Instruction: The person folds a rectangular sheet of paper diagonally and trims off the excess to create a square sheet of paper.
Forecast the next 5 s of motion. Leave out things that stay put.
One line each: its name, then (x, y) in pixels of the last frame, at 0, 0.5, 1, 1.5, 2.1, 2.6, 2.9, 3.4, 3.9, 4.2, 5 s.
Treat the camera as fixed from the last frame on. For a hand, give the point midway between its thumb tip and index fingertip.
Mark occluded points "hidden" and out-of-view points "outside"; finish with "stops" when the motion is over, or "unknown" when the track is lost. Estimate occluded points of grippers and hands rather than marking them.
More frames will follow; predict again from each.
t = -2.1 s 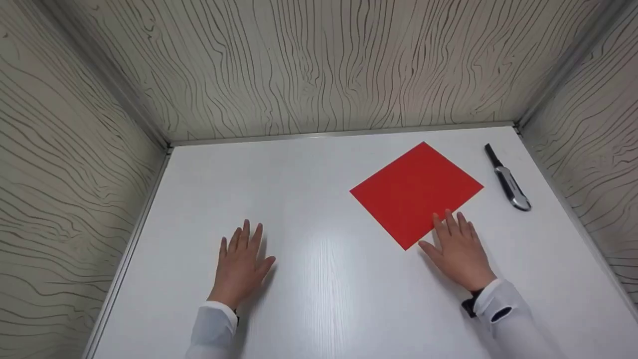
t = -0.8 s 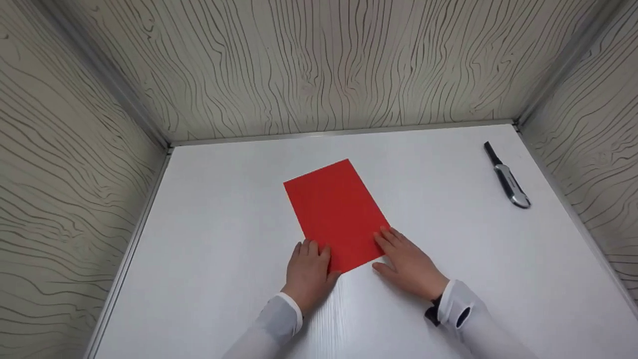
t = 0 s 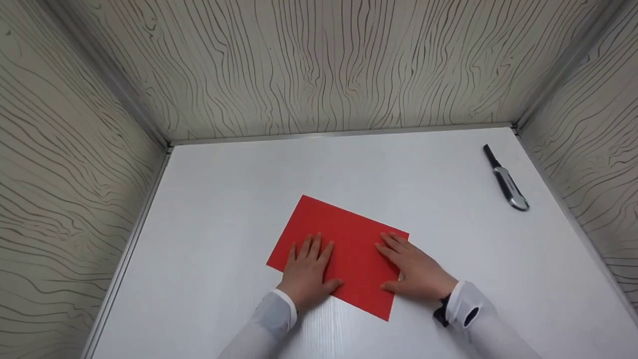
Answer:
red sheet of paper: (341, 255) (342, 258) (341, 253) (338, 244) (329, 240) (326, 240) stops
left hand: (344, 272) (346, 281) (351, 289) (338, 281) (330, 274) (323, 265) (337, 261) (344, 271) (343, 263) stops
right hand: (386, 272) (389, 296) (383, 278) (402, 261) (403, 257) (396, 255) (396, 256) (396, 258) (401, 259) stops

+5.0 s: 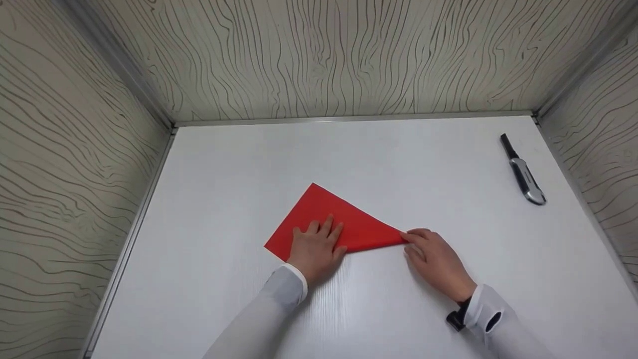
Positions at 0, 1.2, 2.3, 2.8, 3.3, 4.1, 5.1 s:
right hand: (411, 251) (423, 241) (408, 252) stops

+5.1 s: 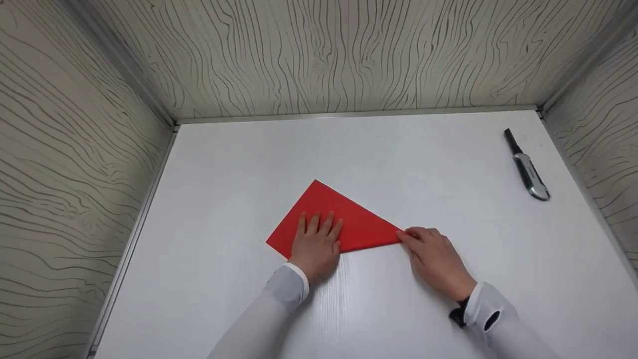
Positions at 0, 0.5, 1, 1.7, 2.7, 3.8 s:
left hand: (346, 246) (345, 248) (346, 249) (346, 246) (354, 278) (347, 282)
right hand: (410, 248) (408, 245) (356, 270) stops

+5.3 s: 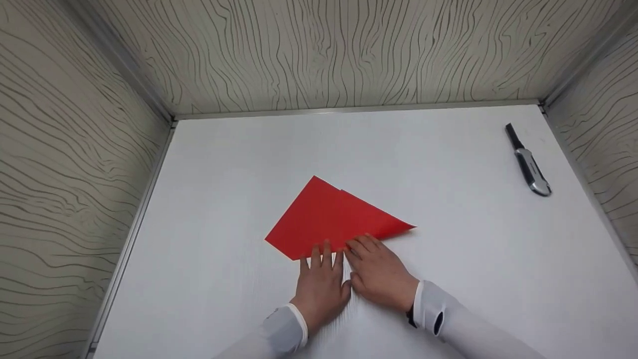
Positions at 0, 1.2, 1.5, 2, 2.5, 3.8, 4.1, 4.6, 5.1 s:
right hand: (356, 269) (357, 270) (360, 269) (367, 267) (368, 266) unknown

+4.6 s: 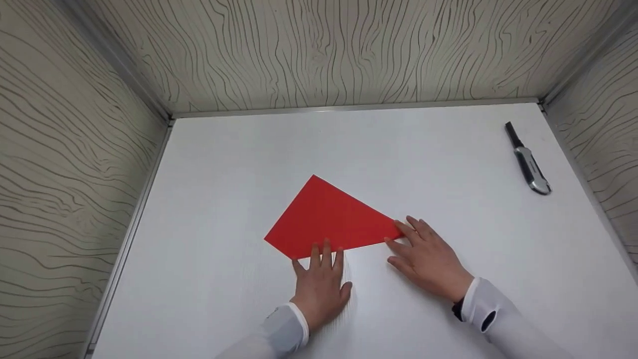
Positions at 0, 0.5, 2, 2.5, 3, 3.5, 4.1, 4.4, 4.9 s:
red sheet of paper: (330, 219) (331, 220) (331, 221) (330, 220) (337, 214) (351, 205) (358, 211) stops
left hand: (352, 277) (352, 277) (352, 277) (352, 276) (351, 268) (352, 253) (357, 246) stops
right hand: (396, 258) (399, 257) (434, 248) (420, 247) (408, 264) (403, 282) (394, 280) (401, 247) (403, 207)

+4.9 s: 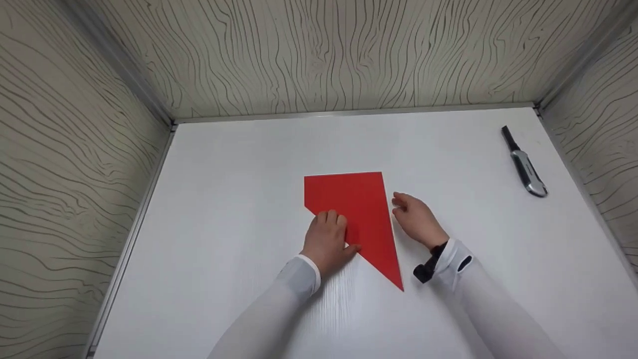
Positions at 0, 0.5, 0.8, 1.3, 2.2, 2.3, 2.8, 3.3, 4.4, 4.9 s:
red sheet of paper: (357, 213) (357, 214) (355, 212) (358, 208) (367, 202) (367, 204) (371, 201) (374, 203) (377, 197) (376, 193)
left hand: (358, 248) (357, 248) (357, 247) (347, 239) (332, 214) (332, 214) (332, 211) (331, 211) (328, 204) (325, 198)
right hand: (402, 210) (396, 208) (390, 208) (391, 210) (405, 205) (406, 204) (414, 209) (418, 214) (423, 202) (423, 196)

